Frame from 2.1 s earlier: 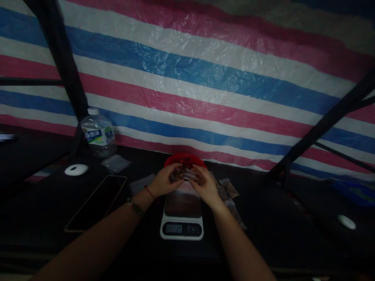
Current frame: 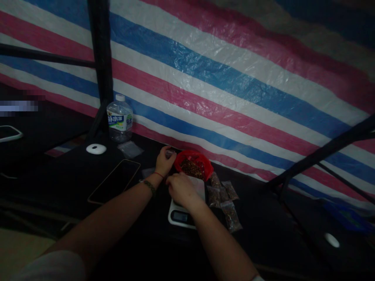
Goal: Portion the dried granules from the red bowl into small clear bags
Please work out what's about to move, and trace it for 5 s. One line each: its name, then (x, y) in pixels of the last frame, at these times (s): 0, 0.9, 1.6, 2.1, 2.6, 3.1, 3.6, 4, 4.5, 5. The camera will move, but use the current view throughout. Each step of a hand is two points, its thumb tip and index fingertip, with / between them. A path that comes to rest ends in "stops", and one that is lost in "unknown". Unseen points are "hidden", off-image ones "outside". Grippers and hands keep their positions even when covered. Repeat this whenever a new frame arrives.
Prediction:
small clear bag of granules: (169, 155) (170, 154) (180, 161) (191, 171) (194, 176) (195, 174) (199, 174) (199, 174) (200, 177) (201, 177)
left hand: (176, 154)/(172, 148) (175, 154)/(172, 148) (185, 163)/(184, 153) (195, 177)/(197, 162) (198, 181)/(201, 165) (198, 181)/(199, 161) (198, 181)/(198, 176) (200, 179)/(200, 173) (197, 170)/(194, 170) (197, 170)/(195, 170)
right hand: (170, 187)/(165, 188) (191, 171)/(191, 171) (206, 171)/(206, 168) (203, 174)/(203, 170) (201, 176)/(201, 171) (199, 180)/(196, 179) (209, 176)/(209, 167) (206, 173)/(205, 170) stops

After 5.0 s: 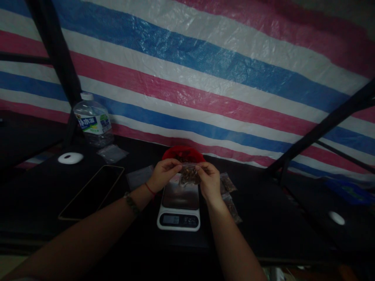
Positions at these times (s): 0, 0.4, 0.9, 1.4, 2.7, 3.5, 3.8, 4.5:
small clear bag of granules: (188, 174) (185, 174) (183, 176) (182, 178) (188, 171) (219, 177) (227, 181) (227, 181)
small clear zip bag: hidden hidden hidden hidden hidden hidden (155, 168) (174, 167)
left hand: (183, 167)/(181, 167) (182, 166)/(181, 166) (182, 167)/(181, 167) (184, 170)/(184, 171) (178, 167)/(180, 166) (156, 181)/(154, 167) (160, 171)/(161, 161) (179, 173)/(182, 152)
right hand: (195, 167)/(196, 167) (195, 167)/(195, 168) (191, 170)/(191, 170) (188, 172)/(188, 174) (192, 171)/(196, 160) (217, 163)/(217, 163) (212, 162)/(211, 159) (203, 165)/(200, 161)

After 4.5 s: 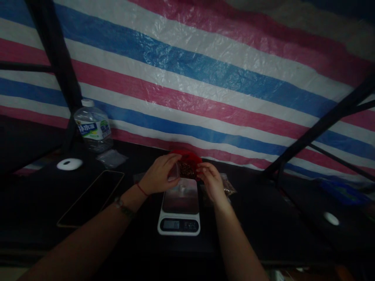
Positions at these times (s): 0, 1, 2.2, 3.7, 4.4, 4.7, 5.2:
small clear zip bag: (174, 172) (185, 172) (180, 174) (181, 183) (161, 158) (161, 159) (164, 163)
left hand: (179, 177)/(182, 157) (188, 185)/(186, 179) (182, 179)/(180, 186) (183, 190)/(189, 171) (167, 158)/(164, 152) (167, 159)/(165, 154) (171, 167)/(168, 158)
right hand: (203, 169)/(200, 165) (186, 177)/(190, 179) (183, 180)/(186, 184) (180, 184)/(180, 177) (184, 183)/(181, 173) (188, 173)/(182, 168) (177, 173)/(173, 171)

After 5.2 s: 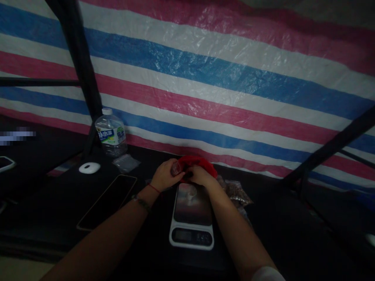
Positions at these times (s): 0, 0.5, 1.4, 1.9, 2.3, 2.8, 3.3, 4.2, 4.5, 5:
small clear zip bag: (176, 169) (176, 176) (181, 173) (180, 172) (182, 172) (182, 173) (182, 173) (178, 170) stops
left hand: (182, 173)/(179, 164) (181, 176)/(183, 171) (185, 178)/(184, 172) (183, 174)/(182, 169) (185, 175)/(184, 170) (186, 177)/(184, 171) (188, 177)/(184, 170) (183, 172)/(178, 168) (183, 172)/(177, 168) (185, 174)/(180, 169)
right hand: (189, 179)/(184, 177) (191, 181)/(187, 174) (193, 175)/(189, 173) (190, 178)/(187, 176) (193, 174)/(188, 173) (191, 173)/(186, 172) (189, 171)/(187, 170) (196, 184)/(193, 177) (196, 174)/(192, 170) (192, 179)/(188, 176)

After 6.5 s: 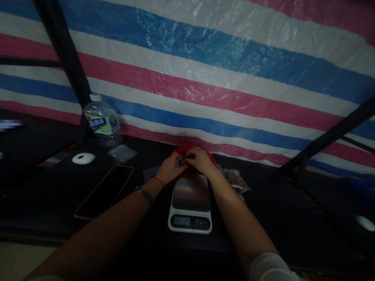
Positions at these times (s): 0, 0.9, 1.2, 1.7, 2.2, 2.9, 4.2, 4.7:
right hand: (187, 159)/(185, 158) (192, 164)/(188, 161) (185, 168)/(181, 164) (185, 170)/(179, 166) (187, 170)/(184, 165) (191, 165)/(187, 165) (194, 151)/(186, 150) (193, 172)/(190, 168)

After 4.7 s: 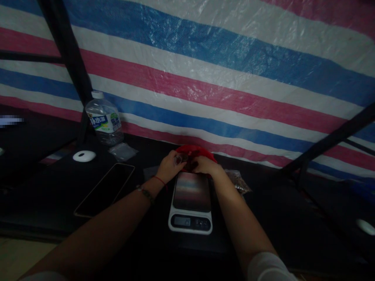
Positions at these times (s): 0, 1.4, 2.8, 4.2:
right hand: (193, 172)/(191, 168) (189, 159)/(184, 157) (189, 156)/(188, 156) (188, 155)/(186, 154)

